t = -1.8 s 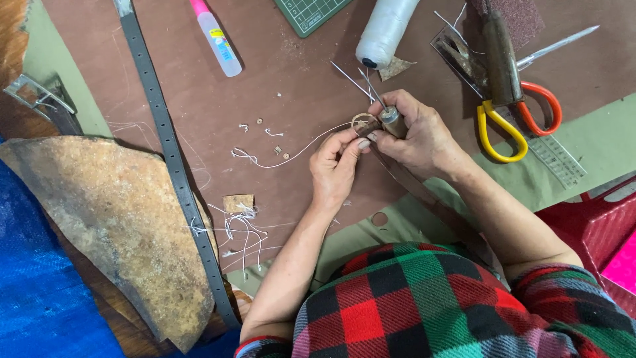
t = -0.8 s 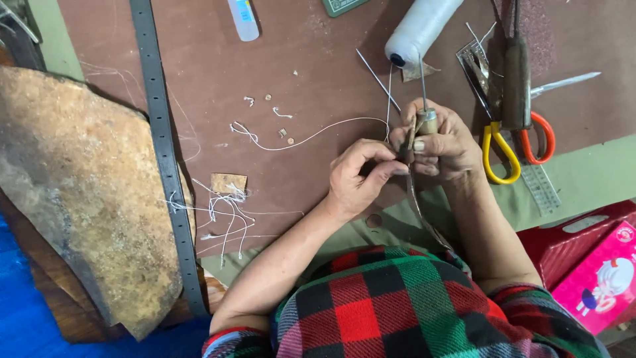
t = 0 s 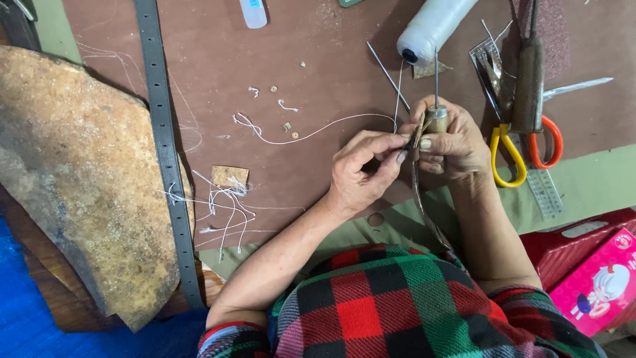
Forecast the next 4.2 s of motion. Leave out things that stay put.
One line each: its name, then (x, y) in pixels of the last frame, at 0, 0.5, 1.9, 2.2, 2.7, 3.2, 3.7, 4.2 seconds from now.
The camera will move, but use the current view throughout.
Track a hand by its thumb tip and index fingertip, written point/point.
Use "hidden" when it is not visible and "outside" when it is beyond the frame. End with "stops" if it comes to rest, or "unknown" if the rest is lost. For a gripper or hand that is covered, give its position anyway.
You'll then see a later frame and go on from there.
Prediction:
wooden-handled awl: (436, 115) (432, 117) (436, 122) (440, 120) (440, 122) (435, 123) (434, 126) (423, 171)
brown leather strap with ring buckle: (419, 203) (418, 200) (421, 195) (422, 191) (424, 196) (423, 198) (417, 182) (405, 182)
left hand: (402, 151)/(404, 138) (389, 145)/(393, 142) (396, 145)/(390, 129) (384, 136)/(383, 125) (386, 140)/(379, 130) (398, 142)/(396, 118) (380, 132)/(378, 123) (374, 126)/(370, 117)
right hand: (418, 145)/(417, 119) (404, 145)/(408, 119) (405, 143)/(414, 118) (401, 132)/(417, 109) (402, 132)/(416, 113) (406, 140)/(412, 121) (420, 145)/(431, 101) (421, 188)/(415, 160)

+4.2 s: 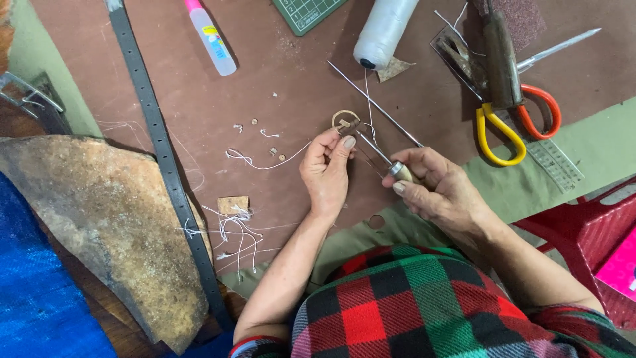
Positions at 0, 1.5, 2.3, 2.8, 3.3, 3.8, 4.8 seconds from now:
wooden-handled awl: (399, 171) (406, 156) (400, 160) (399, 162) (390, 141) (397, 138) (396, 146)
brown leather strap with ring buckle: (390, 183) (416, 202) (421, 206) (410, 201) stops
right hand: (400, 188)/(391, 161) (415, 158)/(400, 153) (406, 165)/(392, 154) (411, 168)/(396, 156) (409, 148)/(390, 141) (411, 140)/(401, 130) (417, 132)/(407, 153)

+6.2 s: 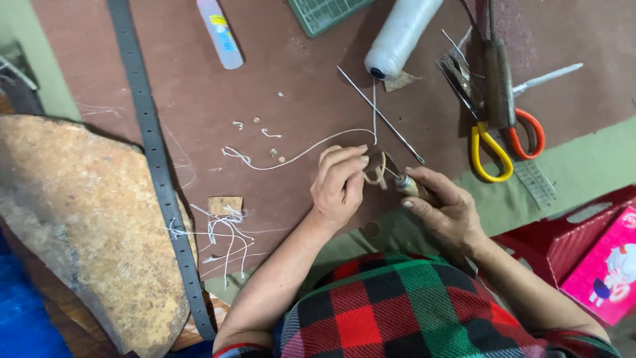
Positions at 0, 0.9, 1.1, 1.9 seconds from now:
wooden-handled awl: (405, 184) (409, 190) (404, 192) (392, 159)
left hand: (362, 167)/(367, 161) (367, 171)/(375, 165) (358, 159)/(366, 152) (360, 145)/(349, 133)
right hand: (407, 202)/(411, 170) (404, 202)/(416, 180) (401, 207)/(415, 180) (402, 184)/(415, 152)

